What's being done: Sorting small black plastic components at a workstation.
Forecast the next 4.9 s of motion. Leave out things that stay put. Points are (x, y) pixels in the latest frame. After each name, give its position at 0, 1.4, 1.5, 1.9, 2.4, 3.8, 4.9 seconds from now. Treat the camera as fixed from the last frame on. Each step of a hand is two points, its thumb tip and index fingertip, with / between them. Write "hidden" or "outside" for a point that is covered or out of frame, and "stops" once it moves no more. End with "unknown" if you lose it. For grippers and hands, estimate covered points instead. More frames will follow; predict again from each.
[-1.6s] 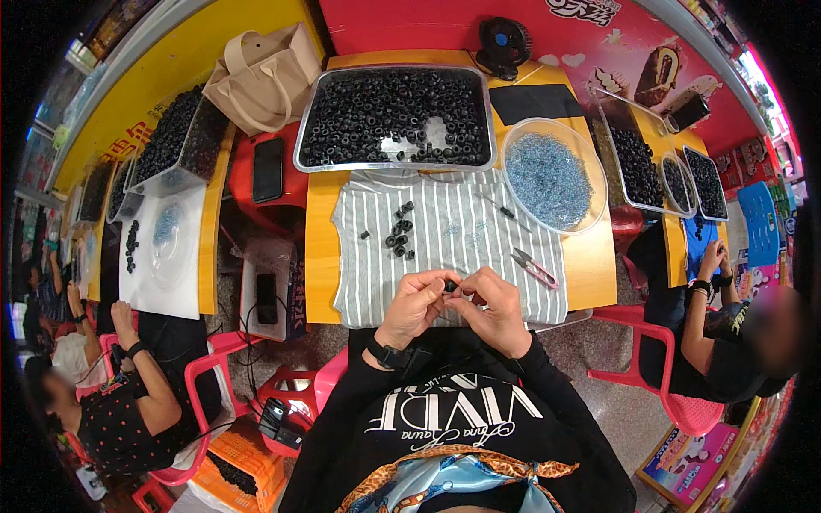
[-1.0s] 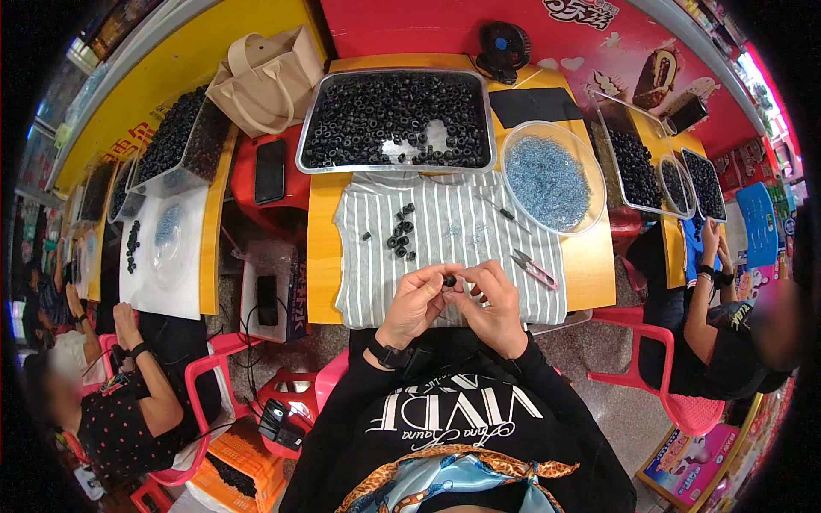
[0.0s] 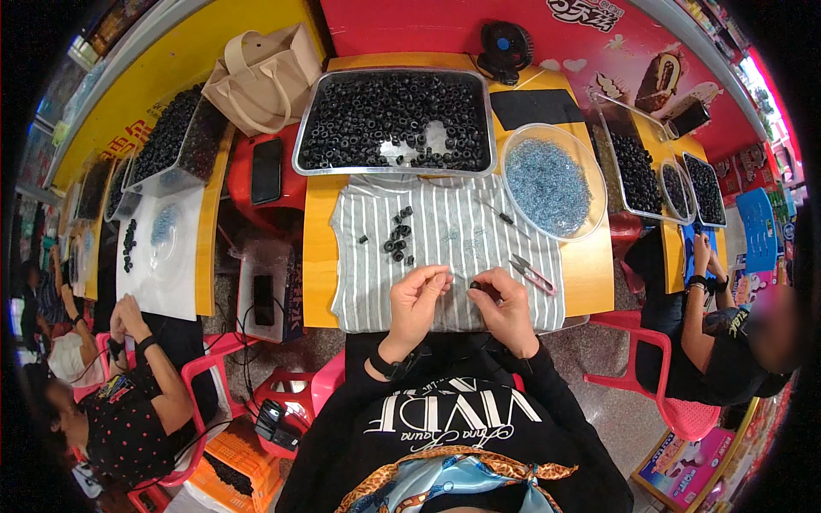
small black plastic ring: (398, 255) (398, 255) (398, 255) (393, 257) (463, 298) (464, 304) (436, 290)
left hand: (441, 275)/(448, 267) (434, 289)/(437, 280) (432, 288)/(433, 278) (396, 265)/(392, 249) (458, 301)/(463, 287) (458, 312)/(470, 297) (428, 293)/(438, 280)
right hand: (473, 293)/(477, 283) (491, 282)/(495, 281) (492, 286)/(496, 286) (487, 292)/(492, 292) (488, 304)/(485, 299) (472, 311)/(476, 308) (467, 297)/(472, 290)

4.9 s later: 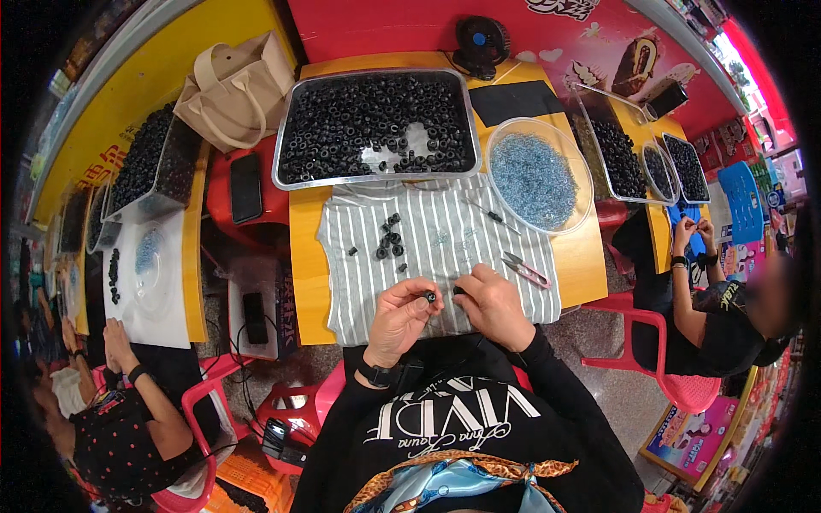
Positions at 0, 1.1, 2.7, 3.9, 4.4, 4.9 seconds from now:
small black plastic ring: (430, 296) (423, 307) (460, 301) (458, 307) (456, 305) (445, 295)
left hand: (422, 300)/(430, 286) (415, 310)/(427, 295) (454, 305)/(461, 290) (455, 310)/(465, 299) (451, 308)/(463, 297) (442, 304)/(450, 272)
right hand: (461, 299)/(466, 292) (476, 278)/(483, 275) (471, 308)/(471, 303) (461, 317)/(469, 309) (457, 318)/(470, 309) (467, 306)/(468, 295)

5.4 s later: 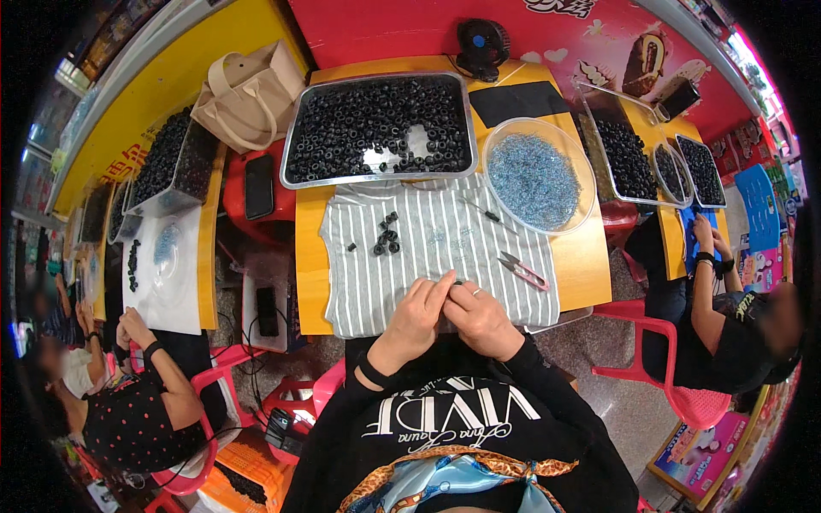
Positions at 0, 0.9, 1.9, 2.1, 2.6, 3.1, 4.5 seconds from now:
small black plastic ring: hidden hidden (465, 294) (483, 294) (472, 317) (470, 319) hidden
left hand: (433, 309)/(451, 270) (484, 338)/(488, 315) (471, 320)/(457, 284) (467, 316)/(461, 289) (467, 325)/(469, 305) (457, 323)/(464, 306) (442, 282)/(443, 276)
right hand: (453, 317)/(449, 306) (444, 332)/(437, 318) (469, 295)/(470, 282) (491, 291)/(487, 284) (473, 323)/(473, 308) (468, 324)/(473, 310) (455, 511)/outside

